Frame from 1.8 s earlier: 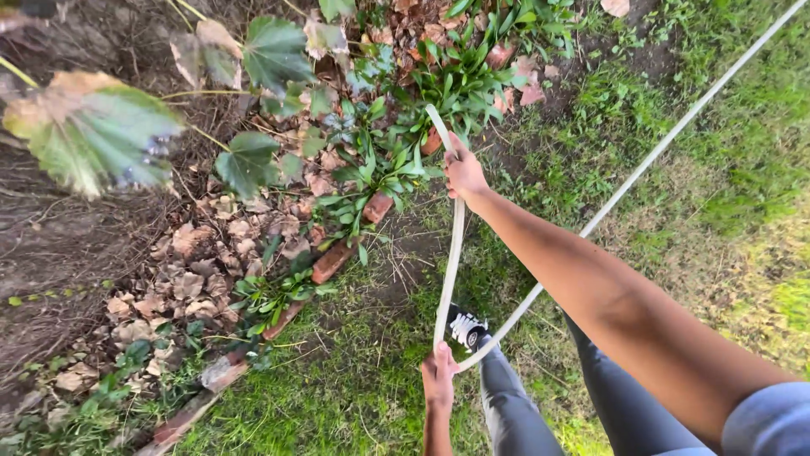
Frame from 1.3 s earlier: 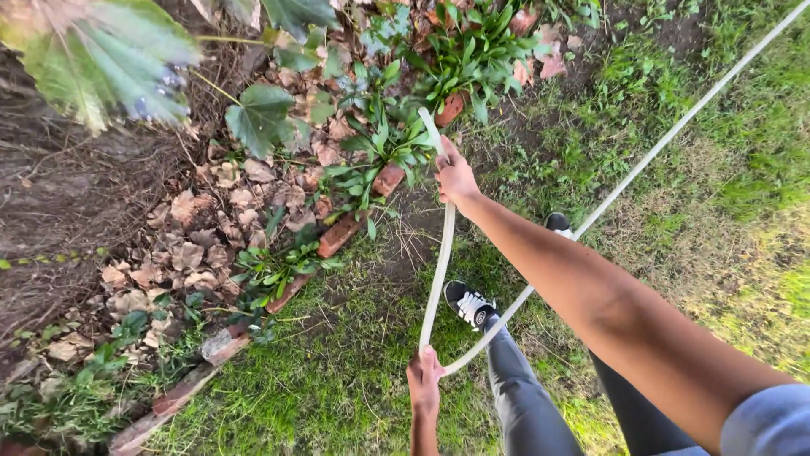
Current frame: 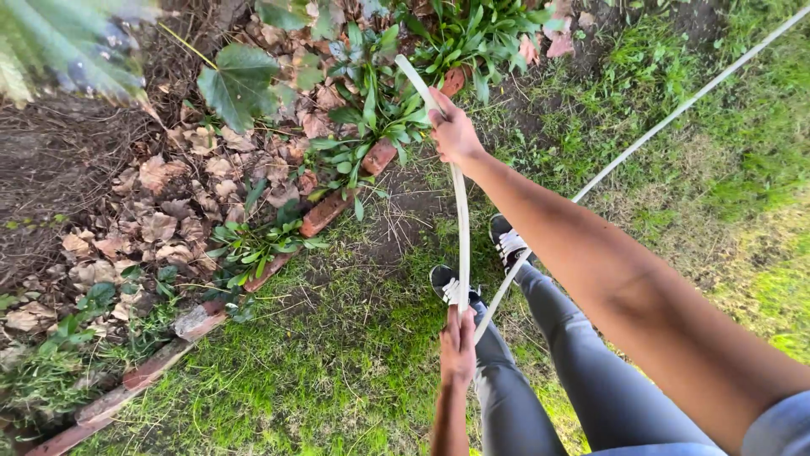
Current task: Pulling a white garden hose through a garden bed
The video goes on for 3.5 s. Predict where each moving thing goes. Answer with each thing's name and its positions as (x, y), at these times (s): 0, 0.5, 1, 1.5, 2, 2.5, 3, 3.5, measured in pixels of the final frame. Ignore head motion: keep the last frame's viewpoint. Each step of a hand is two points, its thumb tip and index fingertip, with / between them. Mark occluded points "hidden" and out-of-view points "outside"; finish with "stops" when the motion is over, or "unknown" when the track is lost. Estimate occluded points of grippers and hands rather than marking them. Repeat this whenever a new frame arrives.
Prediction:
white garden hose: (464, 241) (466, 178) (475, 126) (466, 100) (457, 96) (447, 121) (432, 184) (361, 280)
left hand: (467, 313)/(474, 310) (474, 231)/(481, 245) (483, 170)/(487, 191) (473, 148)/(474, 161) (459, 150)/(454, 160) (451, 142)/(456, 171) (438, 216)/(443, 254) (368, 325)/(372, 352)
right hand: (433, 112)/(434, 89) (444, 58)/(439, 51) (471, 22)/(465, 12) outside outside (450, 45)/(438, 38) (429, 88)/(429, 78) (351, 182)/(366, 152)

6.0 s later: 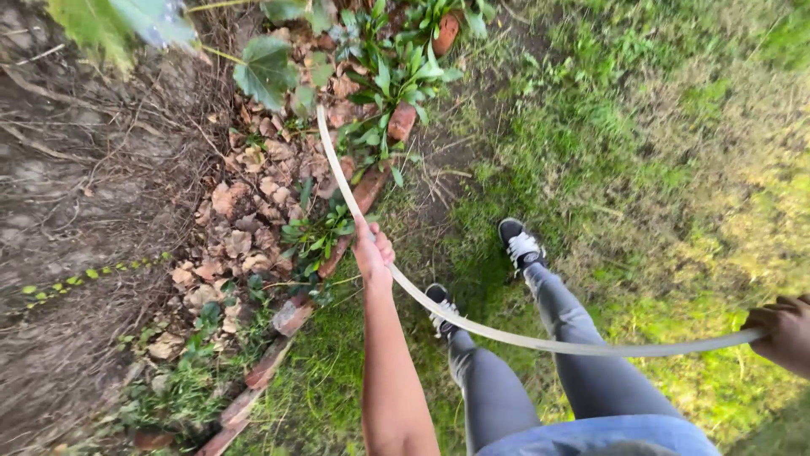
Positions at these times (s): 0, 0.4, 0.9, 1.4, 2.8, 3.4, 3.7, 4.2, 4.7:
white garden hose: (468, 326) (412, 366) (394, 390) (401, 338) (424, 219) (417, 252) (413, 274) (403, 309) (398, 329)
left hand: (354, 217)/(374, 231) (294, 224)/(314, 236) (278, 201)/(298, 213) (290, 151)/(308, 166) (301, 71)/(316, 86) (288, 115)/(302, 125) (277, 142)/(294, 152) (265, 191)/(281, 196) (257, 222)/(276, 227)
right hand: (745, 347)/(740, 342) (629, 429)/(624, 422) outside (551, 428)/(568, 420) (568, 305)/(580, 313) (570, 324)/(585, 331) (570, 337)/(581, 342) (575, 359)/(588, 358) (581, 366)/(601, 365)

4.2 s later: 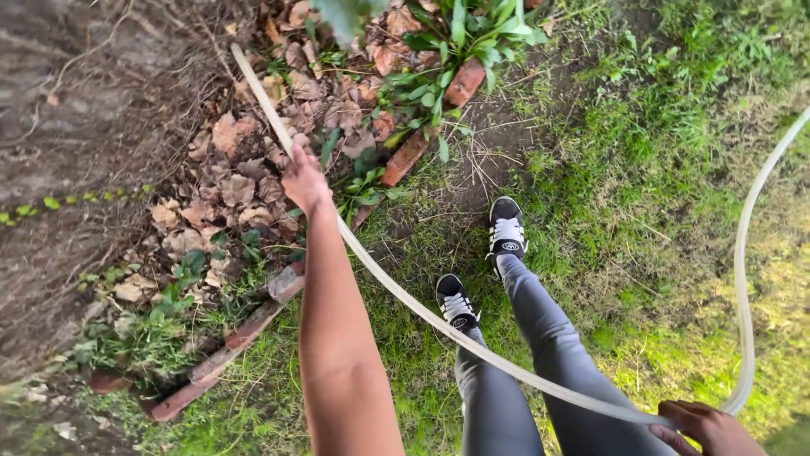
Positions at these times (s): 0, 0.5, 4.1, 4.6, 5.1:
white garden hose: (456, 334) (439, 351) (404, 362) (408, 395) (440, 409)
left hand: (297, 147)/(315, 157) (279, 186)/(302, 195) (231, 240)/(245, 237) (268, 259)/(282, 257) (331, 264)/(341, 263)

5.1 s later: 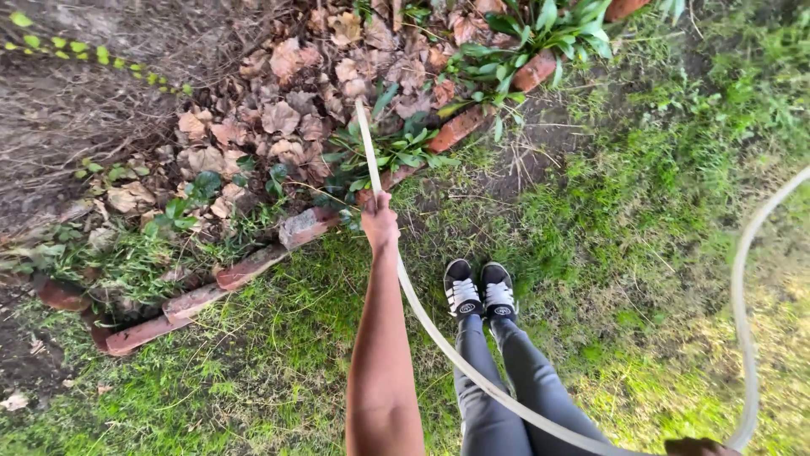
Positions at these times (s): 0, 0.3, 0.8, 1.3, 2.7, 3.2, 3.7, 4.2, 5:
white garden hose: (462, 364) (480, 349) (550, 327) (550, 244) (357, 330) (329, 348) (340, 341) (320, 335) (287, 282)
left hand: (384, 193)/(390, 198) (422, 196)/(435, 198) (532, 191)/(539, 197) (553, 297)/(579, 327) (357, 393)/(361, 414) (332, 413)/(349, 432) (343, 403)/(357, 423) (331, 398)/(347, 415) (309, 343)/(317, 364)
right hand: outside/(713, 435) (637, 443)/(626, 425) (554, 142)/(548, 138) (523, 110)/(526, 90) (343, 229)/(354, 209) (312, 252)/(322, 232) (326, 241)/(338, 220) (295, 231)/(309, 209) (243, 159)/(251, 127)

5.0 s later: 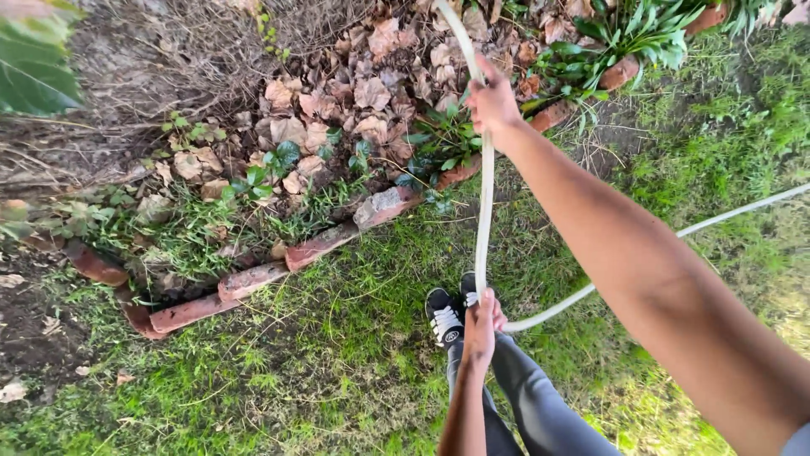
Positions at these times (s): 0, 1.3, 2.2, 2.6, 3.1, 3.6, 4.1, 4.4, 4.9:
white garden hose: (485, 222) (389, 358) (297, 409) (281, 418) (338, 370) (395, 324) (438, 303) (456, 290) (453, 273)
left hand: (488, 292)/(493, 316) (389, 430)/(412, 452) outside outside (339, 437)/outside (374, 393)/(388, 396) (408, 360)/(420, 365) (424, 341)/(433, 346) (429, 323)/(437, 325)
right hand: (475, 85)/(478, 57) (387, 241)/(397, 221) (295, 305)/(308, 283) (273, 311)/(286, 286) (333, 260)/(345, 242) (399, 230)/(406, 216) (457, 215)/(462, 203) (481, 205)/(485, 192) (475, 180)/(484, 167)

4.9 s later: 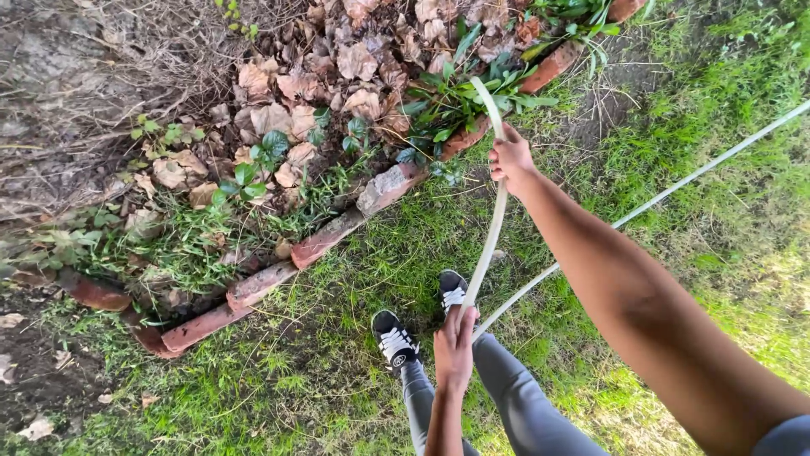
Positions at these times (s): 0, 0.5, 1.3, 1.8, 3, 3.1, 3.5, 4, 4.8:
white garden hose: (487, 251) (441, 275) (383, 326) (372, 342) (330, 227) (331, 223) (316, 188) (326, 169) (290, 205)
left hand: (469, 312)/(477, 311) (431, 342)/(445, 349) (388, 382)/(407, 398) (378, 419)/(398, 421) (329, 290)/(337, 306) (329, 284)/(336, 299) (310, 234)/(324, 239) (315, 211)/(325, 224) (291, 238)/(305, 250)
right hand: (498, 141)/(505, 125) (425, 170)/(429, 152) (354, 236)/(352, 224) (332, 225)/(330, 214) (303, 108)/(311, 85) (306, 105)/(313, 82) (314, 94)/(313, 104) (318, 71)/(319, 72) (253, 121)/(248, 127)

